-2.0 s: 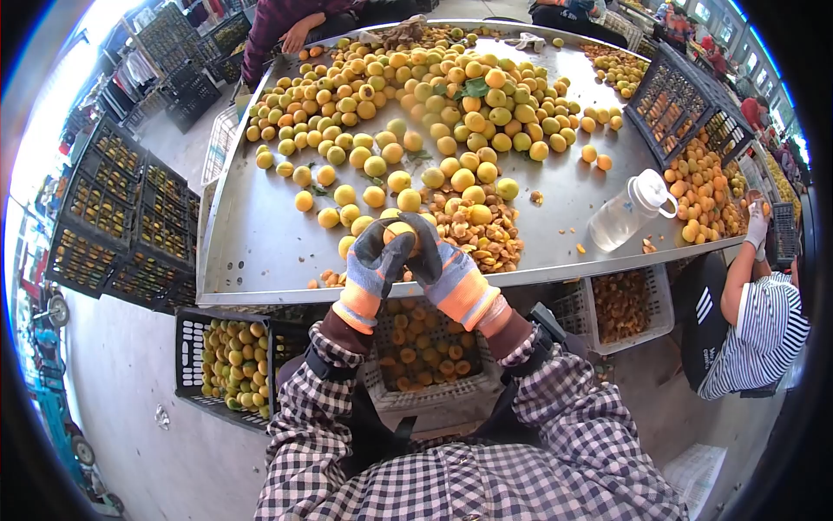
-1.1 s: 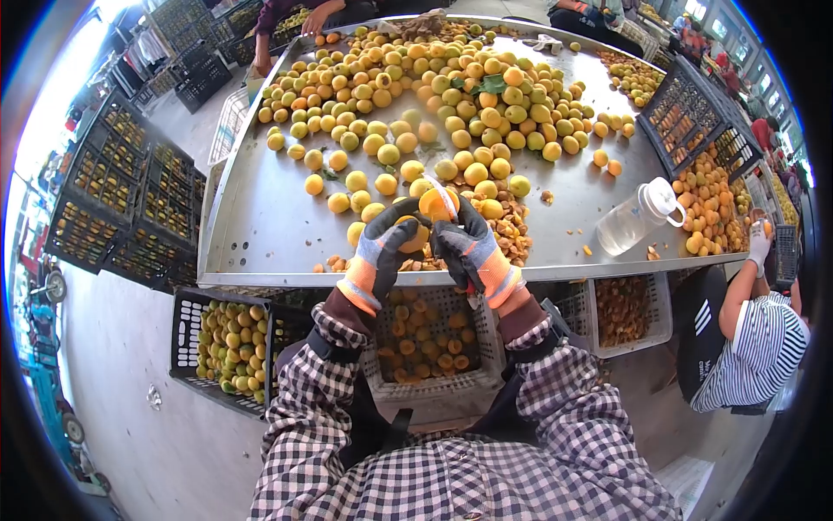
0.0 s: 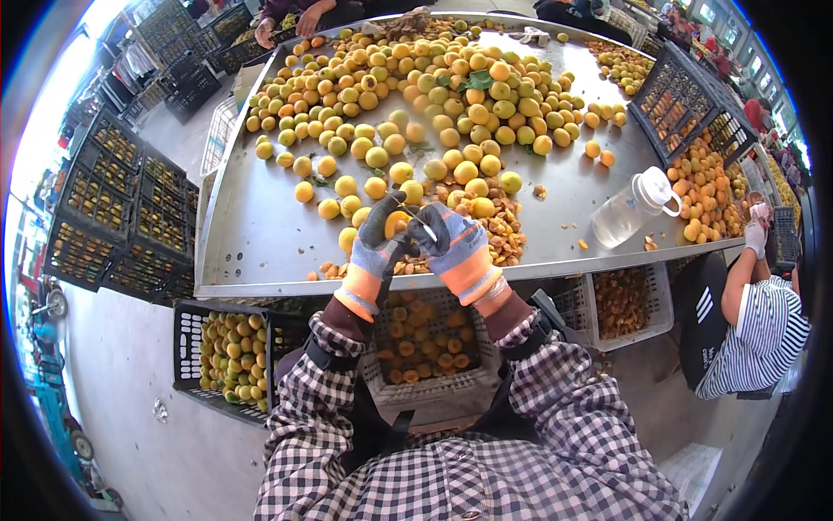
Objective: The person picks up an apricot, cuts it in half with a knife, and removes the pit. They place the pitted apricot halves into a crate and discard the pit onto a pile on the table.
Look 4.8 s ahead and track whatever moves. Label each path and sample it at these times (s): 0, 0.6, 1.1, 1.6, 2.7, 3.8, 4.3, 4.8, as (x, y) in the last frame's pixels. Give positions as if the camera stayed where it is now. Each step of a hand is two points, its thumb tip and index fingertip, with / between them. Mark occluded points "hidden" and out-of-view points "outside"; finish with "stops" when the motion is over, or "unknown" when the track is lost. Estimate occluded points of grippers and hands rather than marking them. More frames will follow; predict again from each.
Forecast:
curved knife with red handle: (427, 231) (514, 173) (502, 175) (503, 167) (507, 163) (488, 172) (501, 164) (503, 162)
orange-yellow apricot: (397, 225) (430, 244) (439, 250) (438, 245) (438, 237) (440, 234) (427, 254) (411, 276)
left hand: (409, 237)/(403, 198) (440, 251)/(441, 222) (458, 260)/(454, 234) (456, 260)/(455, 234) (456, 248)/(453, 227) (450, 246)/(448, 219) (438, 219)/(410, 204) (406, 251)/(412, 225)
right hand: (411, 226)/(422, 219) (505, 156)/(497, 140) (479, 174)/(468, 154) (485, 161)/(470, 149) (496, 154)/(479, 140) (481, 157)/(472, 161) (500, 142)/(491, 144) (499, 148)/(488, 145)

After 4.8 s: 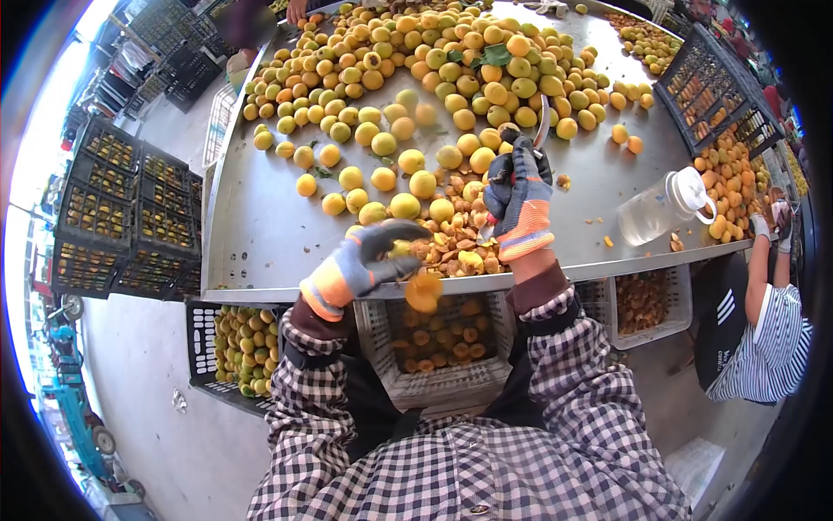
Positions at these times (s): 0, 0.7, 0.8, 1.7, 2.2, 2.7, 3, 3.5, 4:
curved knife with red handle: (528, 159) (507, 163) (487, 157) (415, 218) (416, 219) (413, 243) (410, 245) (421, 236) (426, 240)
yellow apricot: (372, 214) (375, 205) (376, 201) (371, 207) (376, 205) (379, 228) (389, 236) (405, 233) (410, 227)
left hand: (417, 264)/(424, 233) (376, 216)/(372, 191) (373, 211)/(369, 189) (380, 217)/(385, 187) (391, 226)/(383, 185) (389, 248)/(390, 206) (382, 250)/(413, 227) (382, 231)/(425, 222) (404, 235)/(436, 221)
right hand: (523, 142)/(510, 138) (494, 151)/(479, 151) (474, 163)/(457, 167) (421, 243)/(419, 228) (416, 246)/(411, 229) (409, 270)/(409, 255) (401, 275)/(403, 250) (417, 267)/(416, 243) (419, 269)/(420, 250)

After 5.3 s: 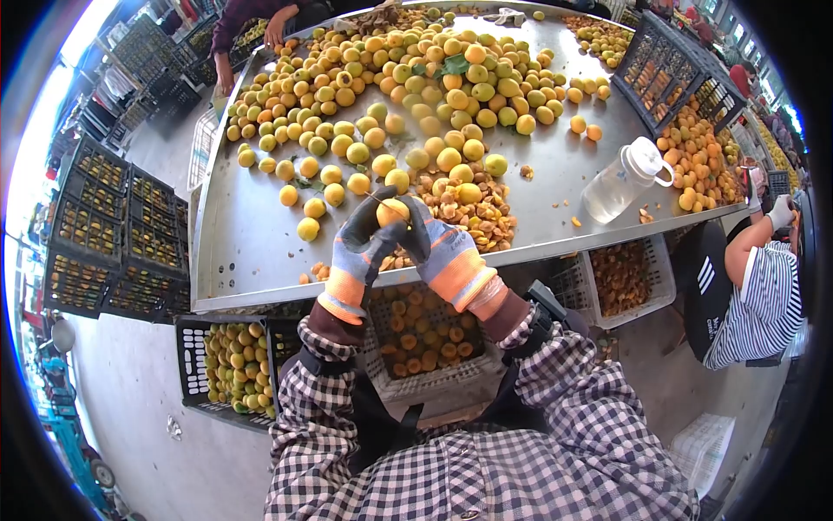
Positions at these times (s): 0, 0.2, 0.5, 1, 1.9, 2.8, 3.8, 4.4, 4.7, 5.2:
curved knife with red handle: hidden hidden hidden (436, 221) (506, 181) (493, 162) (514, 155) (521, 147) (531, 144) (463, 148)
yellow apricot: (392, 214) (392, 221) (389, 220) (376, 219) (432, 245) (431, 224) hidden hidden hidden hidden
left hand: (404, 226)/(397, 192) (392, 219)/(392, 212) (402, 228)/(393, 205) (375, 220)/(384, 191) (448, 258)/(448, 231) (442, 234)/(441, 212) (407, 207)/(403, 207) (371, 148)/(365, 132) (371, 138)/(371, 125) (353, 160)/(366, 135)
right hand: (401, 241)/(410, 195) (405, 245)/(409, 191) (395, 248)/(390, 199) (420, 228)/(417, 191) (490, 160)/(473, 149) (486, 145)/(475, 144) (510, 134)/(503, 136) (509, 132)/(503, 140) (516, 135)/(512, 135) (449, 151)/(434, 160)

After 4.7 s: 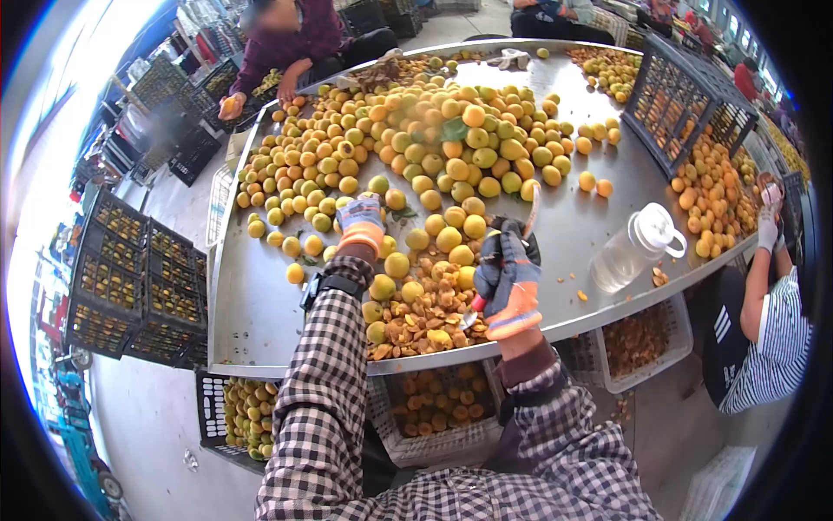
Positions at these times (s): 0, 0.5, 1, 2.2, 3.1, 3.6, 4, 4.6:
curved knife with red handle: (523, 238) (446, 257) (382, 323) (379, 330) (381, 333) (387, 329) (383, 314) (395, 318)
yellow apricot: hidden (357, 260) (344, 325) (348, 330) (355, 334) (362, 330) (367, 323) (375, 310)
left hand: (373, 215)/(373, 201) (339, 270)/(354, 238) (343, 336)/(349, 297) (359, 342)/(355, 310) (369, 354)/(360, 306) (372, 343)/(371, 307) (347, 321)/(377, 306) (358, 316)/(381, 305)
right hand: (507, 230)/(503, 229) (431, 263)/(418, 269) (393, 347)/(392, 332) (386, 356)/(379, 337) (382, 357)/(381, 344) (385, 350)/(388, 337) (384, 344)/(384, 329) (398, 339)/(400, 314)

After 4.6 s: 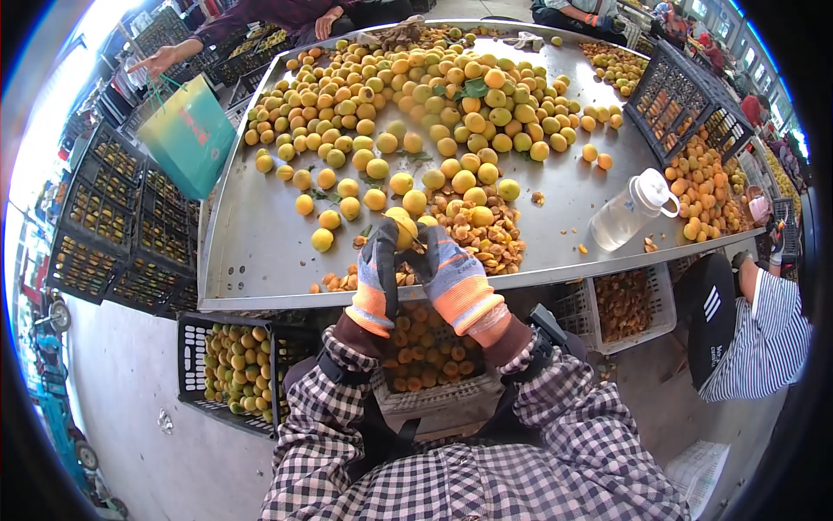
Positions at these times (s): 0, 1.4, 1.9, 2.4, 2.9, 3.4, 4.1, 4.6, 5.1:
curved knife with red handle: (416, 240) (519, 204) (507, 191) (506, 188) (525, 179) (470, 178) (469, 172) (447, 186) (404, 222)
yellow apricot: (400, 228) (440, 262) (445, 254) (447, 246) (424, 242) (426, 264) hidden hidden hidden
yellow apricot: (327, 177) (327, 177) (327, 177) (327, 177) (327, 177) (327, 177) (324, 178) (333, 175) (367, 207)
left hand: (387, 227)/(406, 223) (446, 273)/(454, 242) (456, 264)/(457, 239) (463, 252)/(460, 226) (416, 213)/(431, 220) (428, 254)/(443, 240) (326, 185)/(327, 172) (337, 186)/(335, 162) (381, 224)/(370, 185)
right hand: (417, 262)/(421, 236) (511, 182)/(494, 177) (480, 183)/(476, 175) (501, 171)/(493, 176) (515, 160)/(508, 162) (444, 191)/(445, 175) (446, 186)/(446, 173) (432, 200)/(431, 193) (412, 245)/(410, 229)

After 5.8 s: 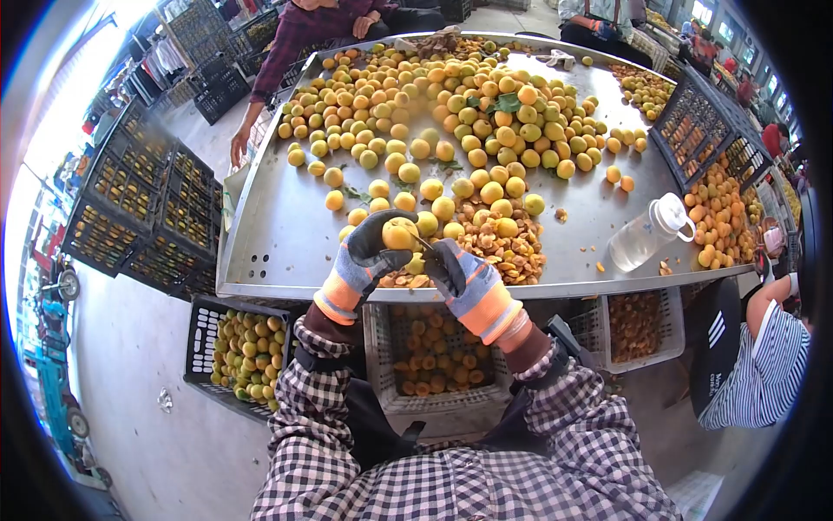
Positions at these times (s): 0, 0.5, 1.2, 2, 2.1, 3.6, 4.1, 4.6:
curved knife with red handle: (428, 249) (428, 251) (432, 245) hidden hidden (547, 215) (538, 206) (548, 185)
yellow apricot: (398, 234) (414, 241) (426, 236) (440, 244) (432, 243) (477, 269) (479, 257) (456, 239)
left hand: (412, 261)/(407, 218) (423, 262)/(423, 219) (405, 227)/(439, 226) (438, 245)/(441, 240) (443, 247)/(441, 236) (491, 281)/(492, 264) (490, 269)/(489, 249) (450, 219)/(469, 231)
right hand: (430, 274)/(434, 247) (434, 283)/(432, 261) (425, 276)/(432, 251) (444, 265)/(451, 231) (435, 275)/(434, 236) (528, 201)/(520, 190) (536, 189)/(525, 185) (531, 176)/(525, 182)

